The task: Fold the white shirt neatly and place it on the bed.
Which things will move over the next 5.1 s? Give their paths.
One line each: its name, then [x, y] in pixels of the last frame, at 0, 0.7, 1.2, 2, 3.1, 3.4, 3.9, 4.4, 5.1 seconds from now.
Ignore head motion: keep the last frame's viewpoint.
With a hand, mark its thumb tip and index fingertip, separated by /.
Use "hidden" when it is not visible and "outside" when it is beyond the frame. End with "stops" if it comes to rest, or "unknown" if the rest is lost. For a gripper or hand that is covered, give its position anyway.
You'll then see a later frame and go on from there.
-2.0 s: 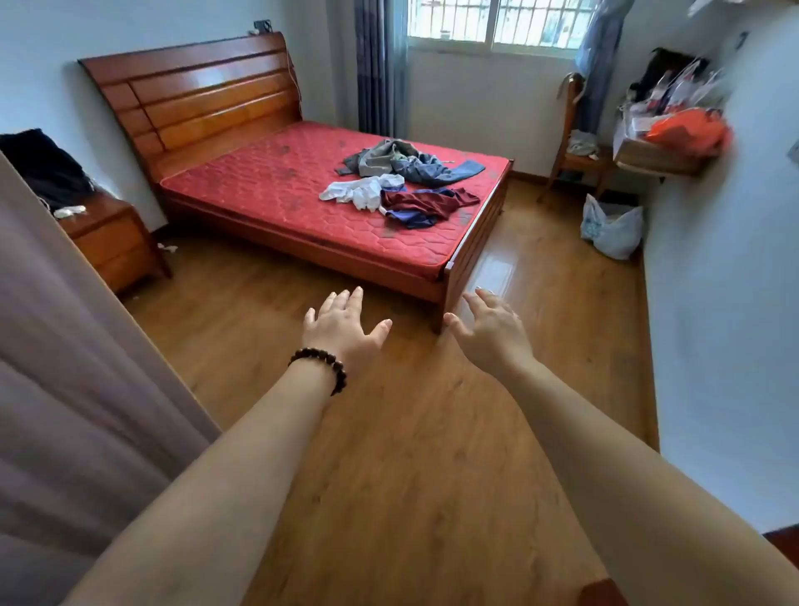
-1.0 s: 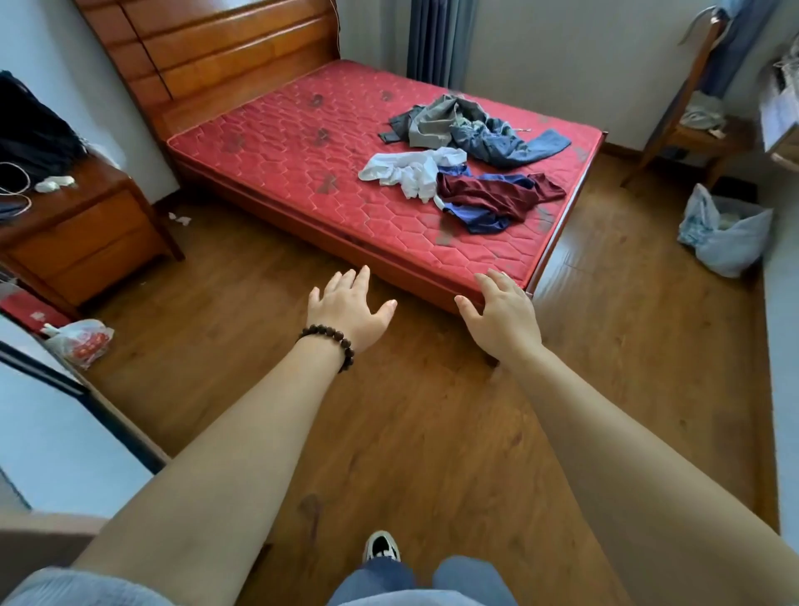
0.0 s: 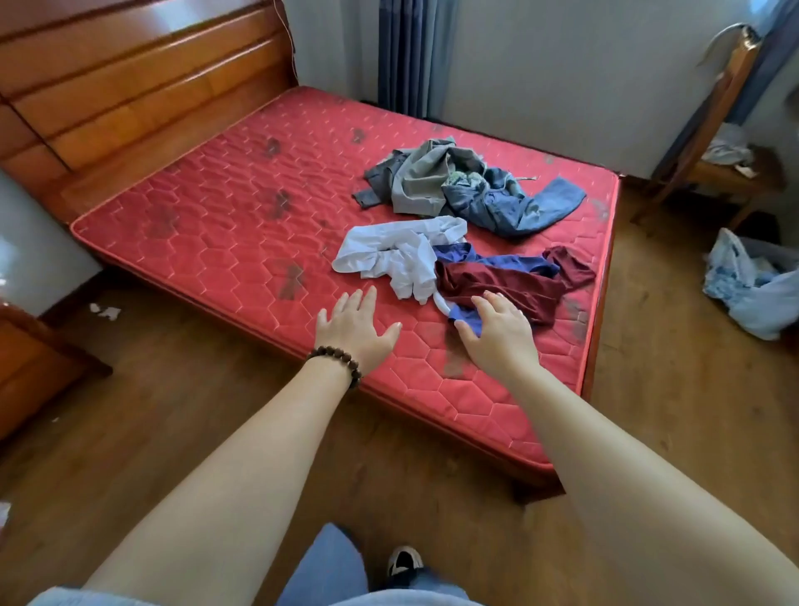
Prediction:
white long-sleeved shirt: [402, 252] [402, 252] [402, 252] [404, 245] [381, 137] [328, 96] [261, 66] [221, 46] [265, 56]
left hand: [397, 318]/[370, 282] [355, 189]/[349, 173] [373, 173]/[369, 157] [393, 266]/[388, 246] [331, 33]/[330, 37] [292, 9]/[286, 16] [234, 21]/[225, 34] outside outside
right hand: [459, 320]/[475, 296] [401, 205]/[419, 198] [412, 187]/[430, 182] [410, 274]/[424, 263] [408, 57]/[399, 63] [342, 0]/[332, 4] outside [257, 45]/[270, 10] outside

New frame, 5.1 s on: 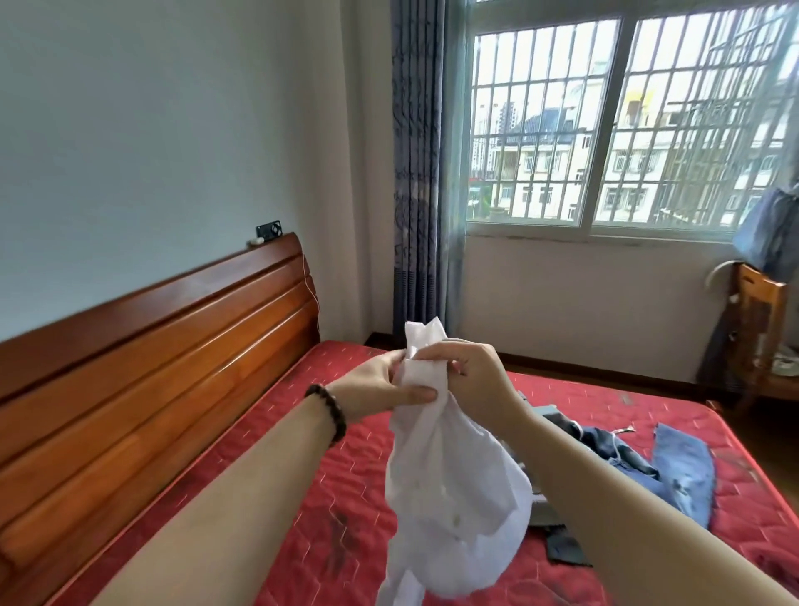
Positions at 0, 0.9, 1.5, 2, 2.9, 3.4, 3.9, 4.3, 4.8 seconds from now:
white long-sleeved shirt: [452, 481] [448, 476] [427, 459] [428, 447] [437, 450] [414, 449] [416, 447] [424, 444] [443, 434]
left hand: [435, 399]/[435, 362] [453, 358]/[441, 339] [438, 321]/[428, 323] [424, 303]/[401, 319] [389, 302]/[361, 321] [401, 289]/[387, 326] [438, 330]/[423, 310] [429, 309]/[409, 300] [415, 328]/[413, 349]
right hand: [439, 367]/[413, 357] [459, 332]/[466, 336] [485, 302]/[477, 298] [476, 280]/[510, 301] [492, 304]/[504, 315] [464, 298]/[484, 313] [434, 299]/[424, 307] [436, 307]/[441, 289] [454, 293]/[465, 257]

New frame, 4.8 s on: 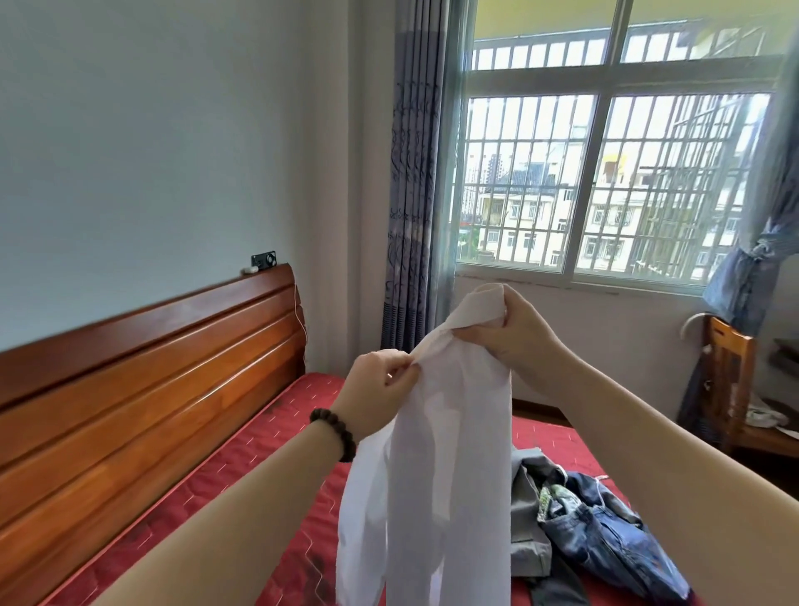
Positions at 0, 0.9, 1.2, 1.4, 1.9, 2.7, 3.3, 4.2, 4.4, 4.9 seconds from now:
white long-sleeved shirt: [439, 469] [398, 508] [425, 536] [440, 526] [436, 484] [415, 543] [393, 587] outside outside outside
left hand: [415, 363]/[411, 384] [434, 395]/[415, 389] [464, 419]/[416, 404] [449, 429]/[438, 418] [418, 372]/[408, 385] [376, 439]/[375, 444] [373, 450]/[378, 460] outside outside outside
right hand: [453, 332]/[465, 299] [451, 363]/[478, 353] [439, 354]/[468, 351] [463, 361]/[492, 353] [501, 343]/[532, 340] [489, 412]/[492, 397] [563, 441]/[562, 415] outside outside [408, 560]/[413, 556]

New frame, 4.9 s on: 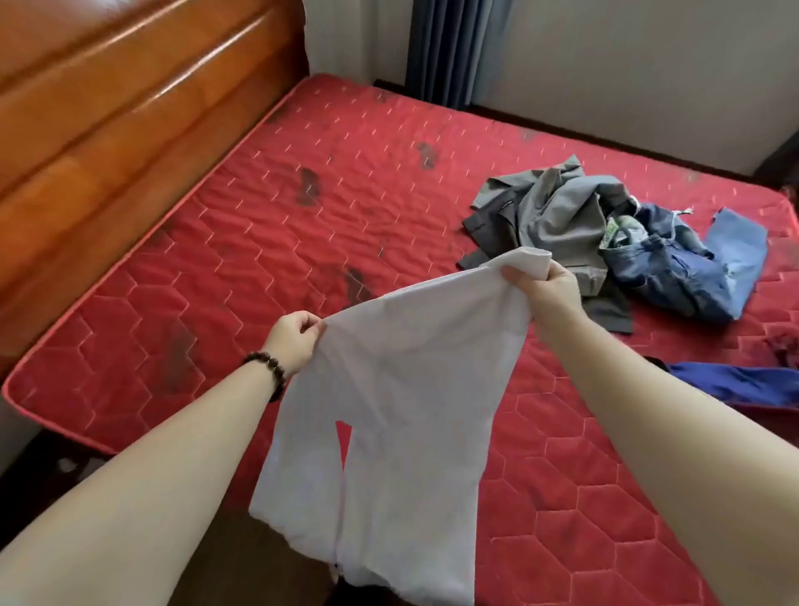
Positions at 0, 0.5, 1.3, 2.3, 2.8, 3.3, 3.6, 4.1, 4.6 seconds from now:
white long-sleeved shirt: [406, 425] [404, 358] [407, 363] [405, 373] [405, 373] [405, 373] [405, 373] [405, 373] [419, 368]
left hand: [324, 321]/[327, 332] [346, 275]/[337, 268] [360, 301]/[346, 300] [391, 337]/[381, 315] [399, 414]/[395, 392] [394, 481]/[385, 450] [384, 493]/[370, 462] [321, 404]/[303, 380] [281, 360]/[277, 363]
right hand: [499, 269]/[507, 265] [455, 255]/[475, 245] [442, 297]/[462, 291] [433, 343]/[445, 327] [417, 416]/[422, 393] [412, 483]/[420, 454] [411, 500]/[423, 467] [357, 407]/[361, 385] [308, 353]/[316, 327]

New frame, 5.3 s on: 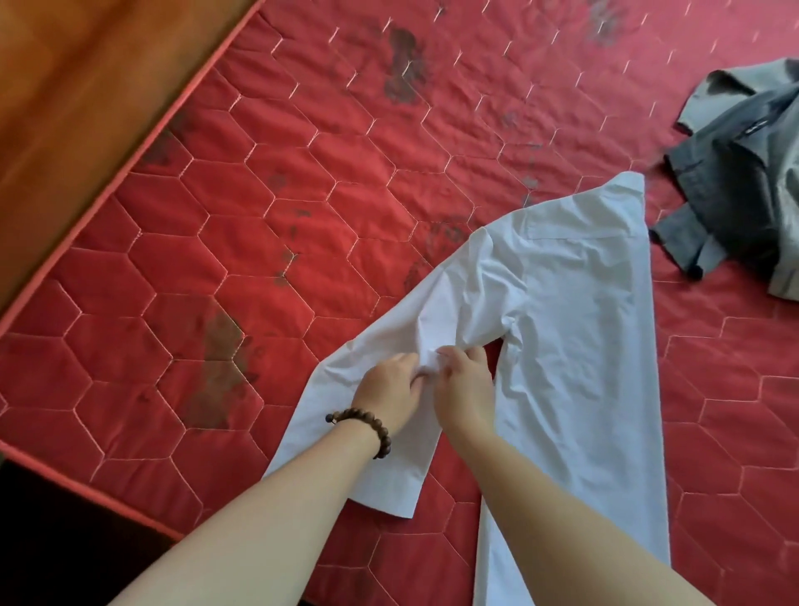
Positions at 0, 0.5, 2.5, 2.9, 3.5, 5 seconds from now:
white long-sleeved shirt: [562, 394] [552, 405] [531, 348] [515, 345] [531, 355] [582, 407]
left hand: [420, 368]/[412, 381] [473, 366]/[461, 333] [214, 343]/[210, 355] [167, 340]/[176, 332] [306, 366]/[276, 332] [529, 318]/[543, 331]
right hand: [447, 366]/[438, 356] [623, 353]/[614, 334] [340, 330]/[343, 282] [331, 339]/[332, 291] [351, 345]/[361, 298] [522, 345]/[516, 341]

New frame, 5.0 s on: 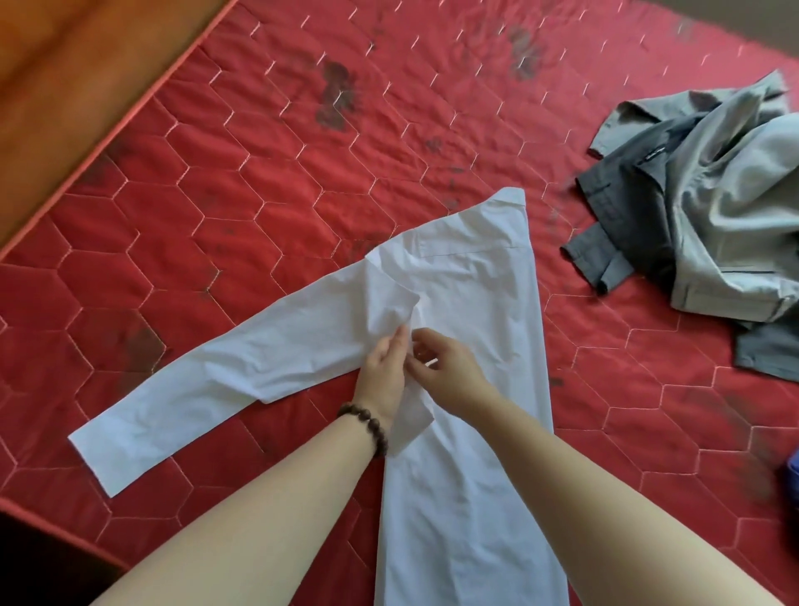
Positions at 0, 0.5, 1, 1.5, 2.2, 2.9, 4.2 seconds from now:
white long-sleeved shirt: [456, 412] [449, 380] [432, 370] [411, 363] [439, 358] [463, 358] [463, 358]
left hand: [410, 329]/[426, 342] [258, 336]/[262, 340] [215, 377]/[199, 397] [130, 435]/[83, 438] [128, 412]/[120, 416] [190, 362]/[175, 361] [355, 269]/[341, 278]
right hand: [404, 355]/[400, 351] [311, 377]/[319, 379] [244, 362]/[248, 374] [255, 376]/[247, 343] [258, 340]/[248, 327] [298, 339]/[300, 314] [505, 250]/[533, 247]

